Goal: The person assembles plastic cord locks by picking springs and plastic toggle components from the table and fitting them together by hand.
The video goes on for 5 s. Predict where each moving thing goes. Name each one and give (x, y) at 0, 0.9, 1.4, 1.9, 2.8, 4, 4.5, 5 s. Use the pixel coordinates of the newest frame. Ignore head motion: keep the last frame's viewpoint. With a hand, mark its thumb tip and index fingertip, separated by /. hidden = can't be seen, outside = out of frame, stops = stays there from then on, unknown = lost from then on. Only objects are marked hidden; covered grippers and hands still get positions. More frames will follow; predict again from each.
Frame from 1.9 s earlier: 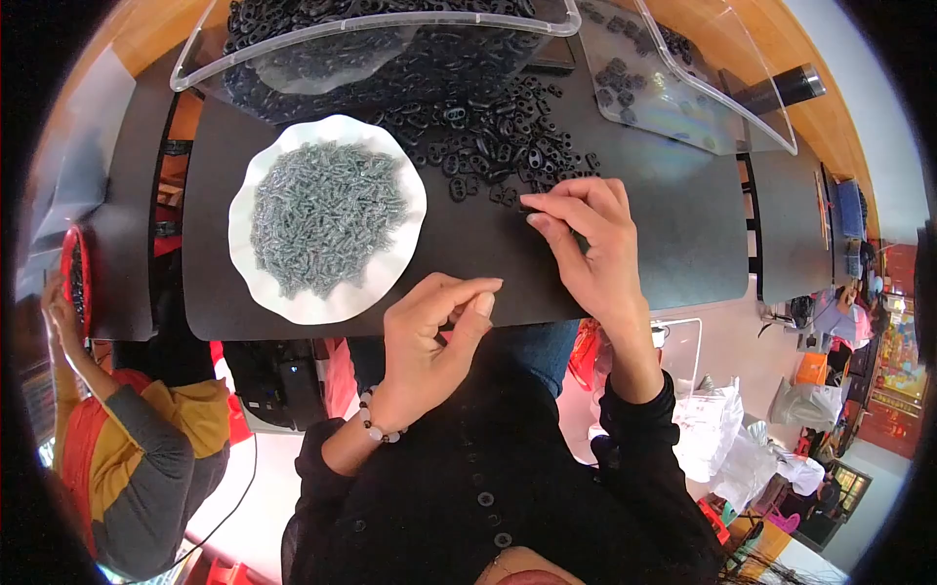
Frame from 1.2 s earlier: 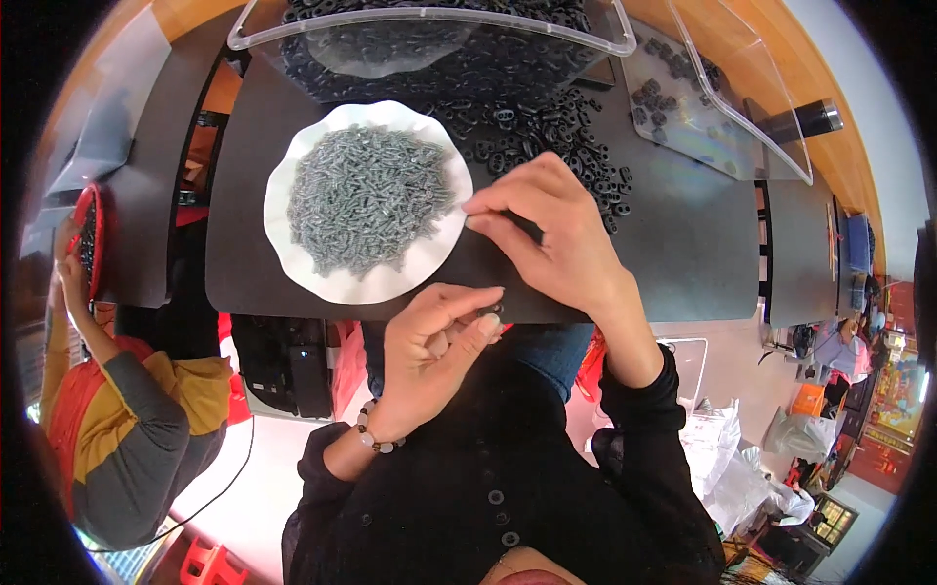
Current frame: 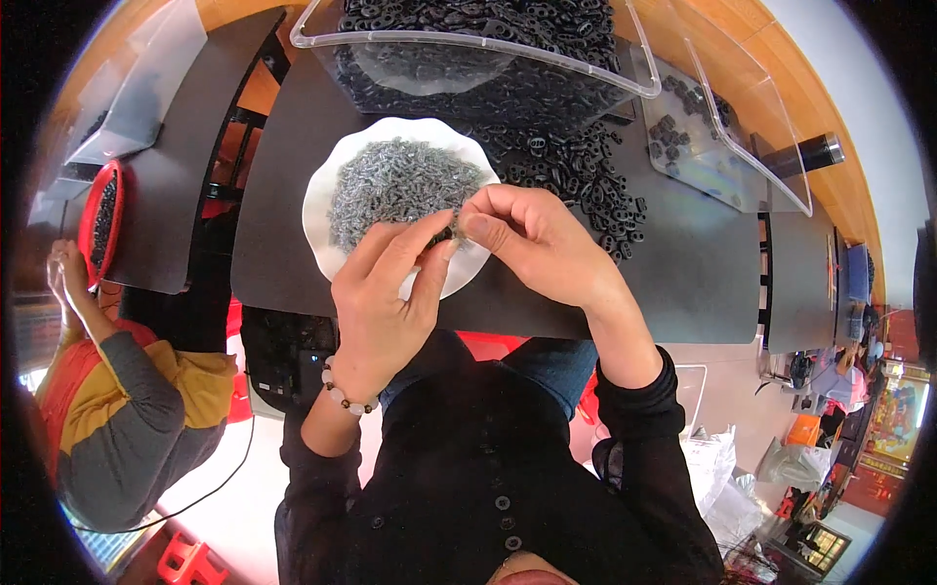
black oval cord lock housing: (444, 234) (414, 237) (399, 238) (497, 288) (570, 313) (551, 283) stops
small metal spring: (457, 222) (436, 214) hidden hidden hidden hidden hidden hidden
left hand: (446, 247)/(446, 222) (427, 221)/(426, 228) (384, 210)/(394, 233) (489, 258)/(496, 285) (561, 311)/(562, 303) (550, 309)/(553, 311) (546, 312)/(544, 314) (543, 310)/(543, 316)
right hand: (463, 224)/(463, 236) (451, 215)/(461, 215) (446, 217)/(451, 206) (511, 267)/(512, 258) (603, 304)/(593, 302) (569, 308)/(576, 301) (578, 234)/(575, 224) (572, 240)/(570, 225)

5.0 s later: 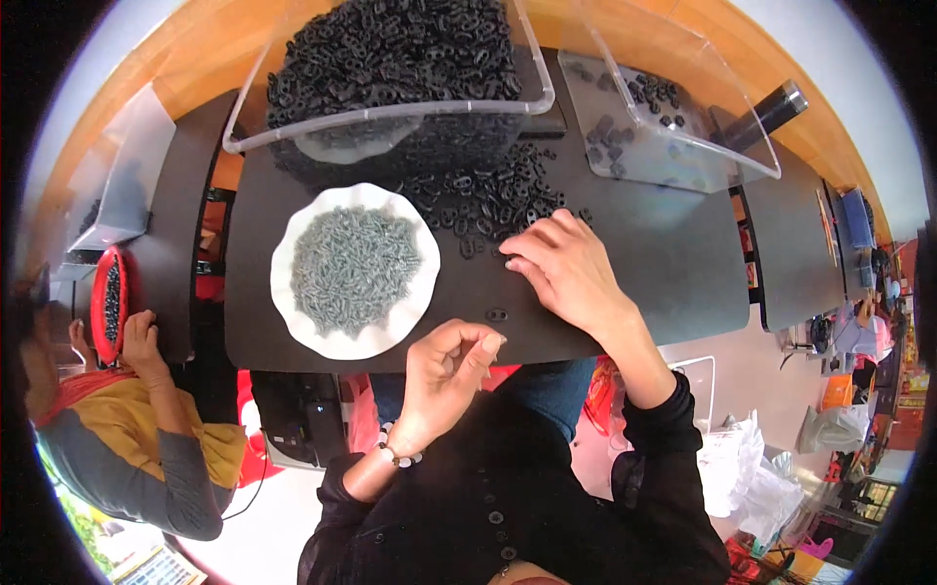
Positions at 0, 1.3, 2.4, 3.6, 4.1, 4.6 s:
black cord lock plunger: (505, 253) (531, 333) (525, 340) (517, 342) (524, 336) (516, 343)
right hand: (519, 265)/(514, 251) (541, 328)/(535, 312) (534, 341)/(531, 325) (524, 348)/(525, 340) (532, 336)/(531, 327) (523, 351)/(523, 342)

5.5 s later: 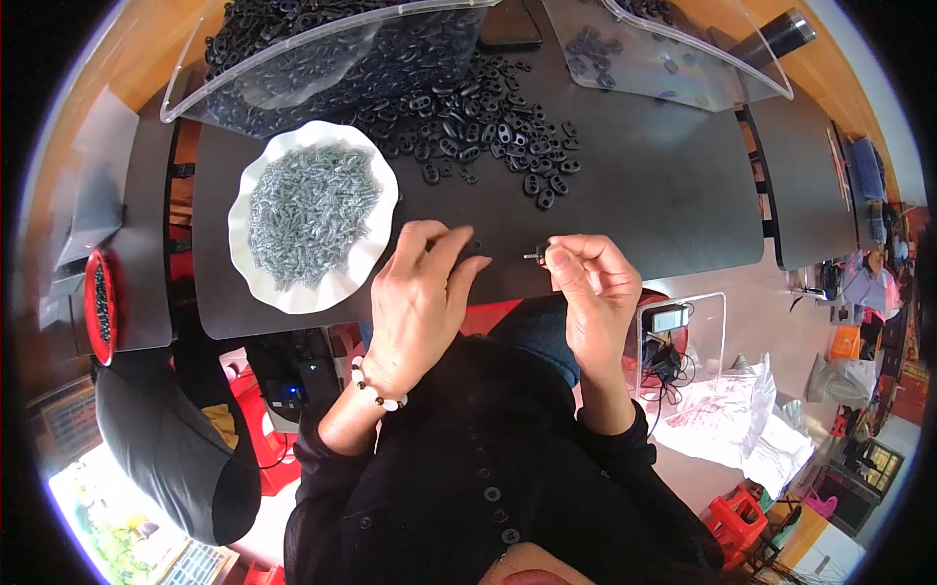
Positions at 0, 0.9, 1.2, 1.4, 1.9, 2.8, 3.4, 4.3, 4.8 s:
black oval cord lock housing: (473, 246) (492, 246) (494, 233) (503, 245) (500, 255) (466, 264) (473, 281) (494, 272) (488, 266)
small metal spring: (530, 256) (516, 247) (513, 268) (517, 253) (512, 245) (500, 260) (493, 274) (500, 264) (503, 255)
black cord lock plunger: (543, 256) (532, 246) (528, 263) (530, 250) (526, 239) (516, 257) (509, 275) (510, 259) (516, 251)
left hand: (472, 262)/(465, 231) (473, 236)/(491, 233) (482, 228)/(489, 213) (498, 243)/(499, 233) (497, 272)/(491, 260) (453, 265)/(466, 245) (461, 287)/(471, 257) (477, 278)/(489, 263) (468, 269)/(481, 247)
right hand: (554, 257)/(553, 244) (547, 245)/(545, 232) (548, 261)/(539, 250) (551, 253)/(543, 242) (546, 241)/(536, 231) (532, 257)/(531, 241) (524, 278)/(524, 261) (527, 262)/(523, 247) (532, 254)/(529, 241)

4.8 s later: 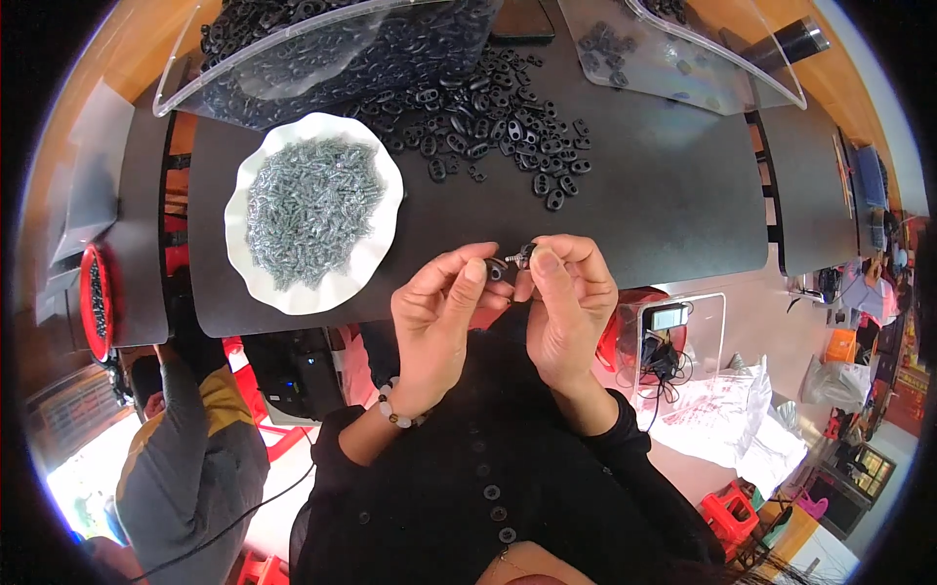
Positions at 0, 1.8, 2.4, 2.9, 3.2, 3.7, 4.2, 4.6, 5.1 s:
black oval cord lock housing: (495, 269) (497, 288) (497, 302) (509, 324) (510, 326) (516, 330) (519, 339) stops
small metal spring: (511, 259) (512, 288) hidden hidden hidden hidden hidden hidden hidden
black cord lock plunger: (524, 256) (528, 289) (511, 300) (523, 324) (522, 326) (526, 330) (528, 339) stops
left hand: (474, 272)/(488, 249) (503, 306)/(498, 262) (503, 318)/(502, 275) (513, 337)/(521, 301) (516, 347)/(521, 306) (515, 338)/(528, 304) (500, 337)/(531, 313) (501, 346)/(536, 323) (500, 348)/(535, 330)
right hand: (541, 259)/(538, 245) (532, 292)/(540, 279) (524, 299)/(521, 275) (537, 321)/(497, 296) (532, 326)/(491, 305) (542, 333)/(499, 316) (544, 343)/(502, 335) (552, 351)/(515, 347) (530, 349)/(511, 354)

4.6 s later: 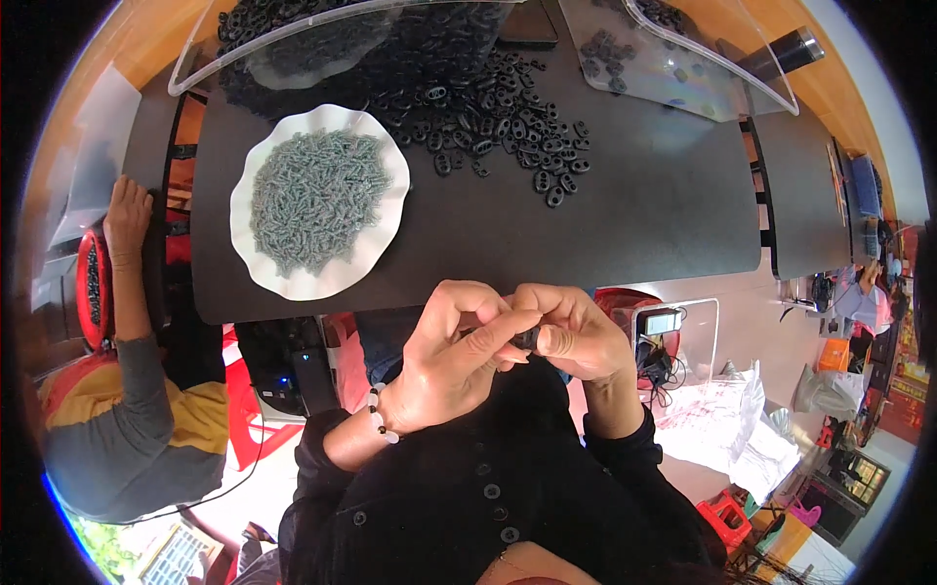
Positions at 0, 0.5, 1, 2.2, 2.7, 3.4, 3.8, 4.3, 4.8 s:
black oval cord lock housing: (524, 338) (518, 336) (512, 333) (516, 345) (512, 349) (491, 315) (494, 306) (502, 303) (515, 301)
black cord lock plunger: (533, 338) (527, 335) (521, 333) (523, 345) (516, 349) (496, 312) (499, 305) (507, 302) (519, 300)
left hand: (500, 338)/(537, 312) (499, 338)/(536, 318) (508, 344)/(521, 309) (499, 346)/(525, 321) (502, 352)/(525, 322) (495, 331)/(488, 294) (490, 327)/(488, 293) (495, 324)/(498, 291) (513, 317)/(515, 287)
right hand: (553, 338)/(515, 337) (530, 337)/(510, 344) (534, 328)/(506, 324) (538, 347)/(508, 343) (531, 345)/(512, 348) (513, 291)/(476, 305) (515, 287)/(483, 304) (512, 289)/(483, 303) (531, 292)/(519, 304)

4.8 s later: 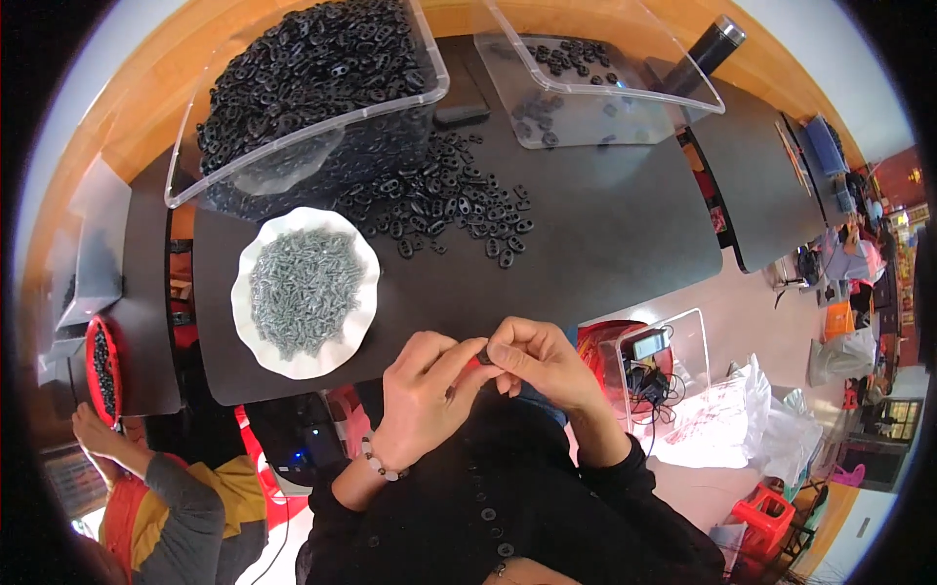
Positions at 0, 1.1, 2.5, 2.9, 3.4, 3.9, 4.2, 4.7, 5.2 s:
black cord lock plunger: hidden hidden hidden (469, 301) (451, 332) (458, 307) (468, 305) (453, 307) (430, 306)
left hand: (485, 370)/(481, 344) (464, 348)/(466, 337) (443, 324)/(445, 317) (442, 315)/(438, 298) (450, 342)/(445, 338) (397, 343)/(396, 337) (320, 314)/(308, 303) (328, 300)/(320, 293) (295, 298)/(298, 290)
right hand: (496, 345)/(490, 357) (515, 201)/(511, 186) (489, 288)/(491, 286) (476, 294)/(471, 293) (460, 323)/(458, 321) (464, 311)/(462, 300) (477, 306)/(470, 291) (459, 314)/(449, 291) (435, 306)/(428, 291)

